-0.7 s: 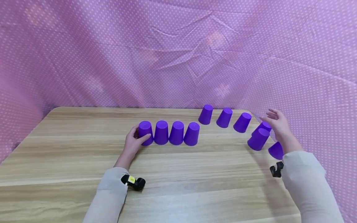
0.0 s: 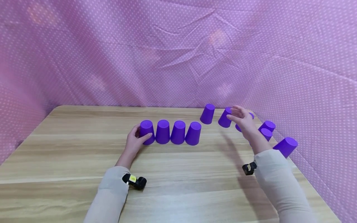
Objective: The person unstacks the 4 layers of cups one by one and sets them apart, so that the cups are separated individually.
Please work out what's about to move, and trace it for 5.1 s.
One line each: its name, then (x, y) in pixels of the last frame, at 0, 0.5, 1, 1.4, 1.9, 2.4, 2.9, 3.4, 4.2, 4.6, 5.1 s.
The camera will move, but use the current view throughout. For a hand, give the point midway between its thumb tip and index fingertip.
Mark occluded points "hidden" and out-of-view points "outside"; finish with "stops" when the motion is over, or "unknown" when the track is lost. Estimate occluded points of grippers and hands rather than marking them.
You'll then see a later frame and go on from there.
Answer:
purple plastic cup: (193, 134) (193, 134) (193, 134) (193, 134) (193, 133) (195, 131) (202, 126) (211, 124) (232, 126) (235, 129) (238, 132)
right hand: (227, 111) (206, 120) (195, 127) (192, 130) (191, 129) (194, 127) (200, 122) (209, 120) (230, 122) (234, 125) (236, 127)

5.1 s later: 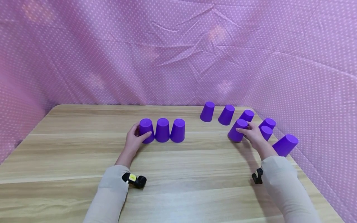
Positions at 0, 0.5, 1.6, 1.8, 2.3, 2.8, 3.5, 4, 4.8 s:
right hand: (236, 125) (236, 126) (239, 120) (241, 118) (241, 108) (232, 103) (212, 108) (199, 114) (184, 123)

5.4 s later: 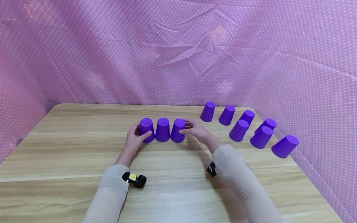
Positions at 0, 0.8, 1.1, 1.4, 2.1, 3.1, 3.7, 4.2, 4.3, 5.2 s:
purple plastic cup: (178, 131) (179, 131) (181, 130) (185, 129) (189, 117) (187, 109) stops
right hand: (177, 126) (178, 126) (180, 126) (184, 123) (188, 112) (187, 104) stops

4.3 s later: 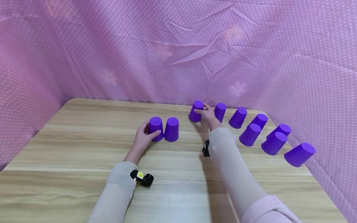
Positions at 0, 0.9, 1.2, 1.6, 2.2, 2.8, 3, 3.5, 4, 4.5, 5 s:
right hand: (196, 107) (197, 107) (198, 106) (198, 108) (200, 108) (196, 112) (193, 114) (179, 122) (170, 125) stops

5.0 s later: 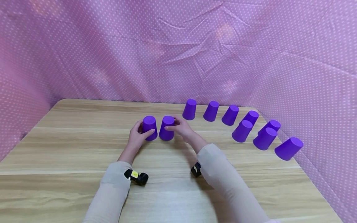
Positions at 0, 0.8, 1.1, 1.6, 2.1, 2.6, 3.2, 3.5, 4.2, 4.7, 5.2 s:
purple plastic cup: (167, 128) (190, 123) (198, 122) (209, 124) (216, 125) stops
purple plastic cup: (150, 128) (150, 128) (150, 128) (150, 128) (150, 128) (150, 128) (150, 127) (150, 127) (154, 125) (169, 121) (180, 120)
left hand: (147, 124) (147, 124) (147, 124) (147, 124) (147, 124) (147, 124) (147, 123) (148, 124) (152, 121) (167, 116) (178, 115)
right hand: (164, 122) (188, 118) (197, 117) (209, 118) (215, 119) stops

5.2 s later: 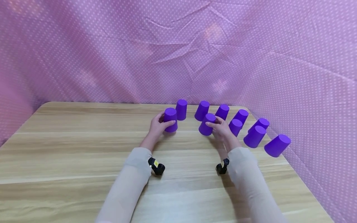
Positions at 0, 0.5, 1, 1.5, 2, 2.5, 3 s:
purple plastic cup: (170, 120) (178, 120) (182, 123) stops
left hand: (168, 115) (176, 115) (180, 118) stops

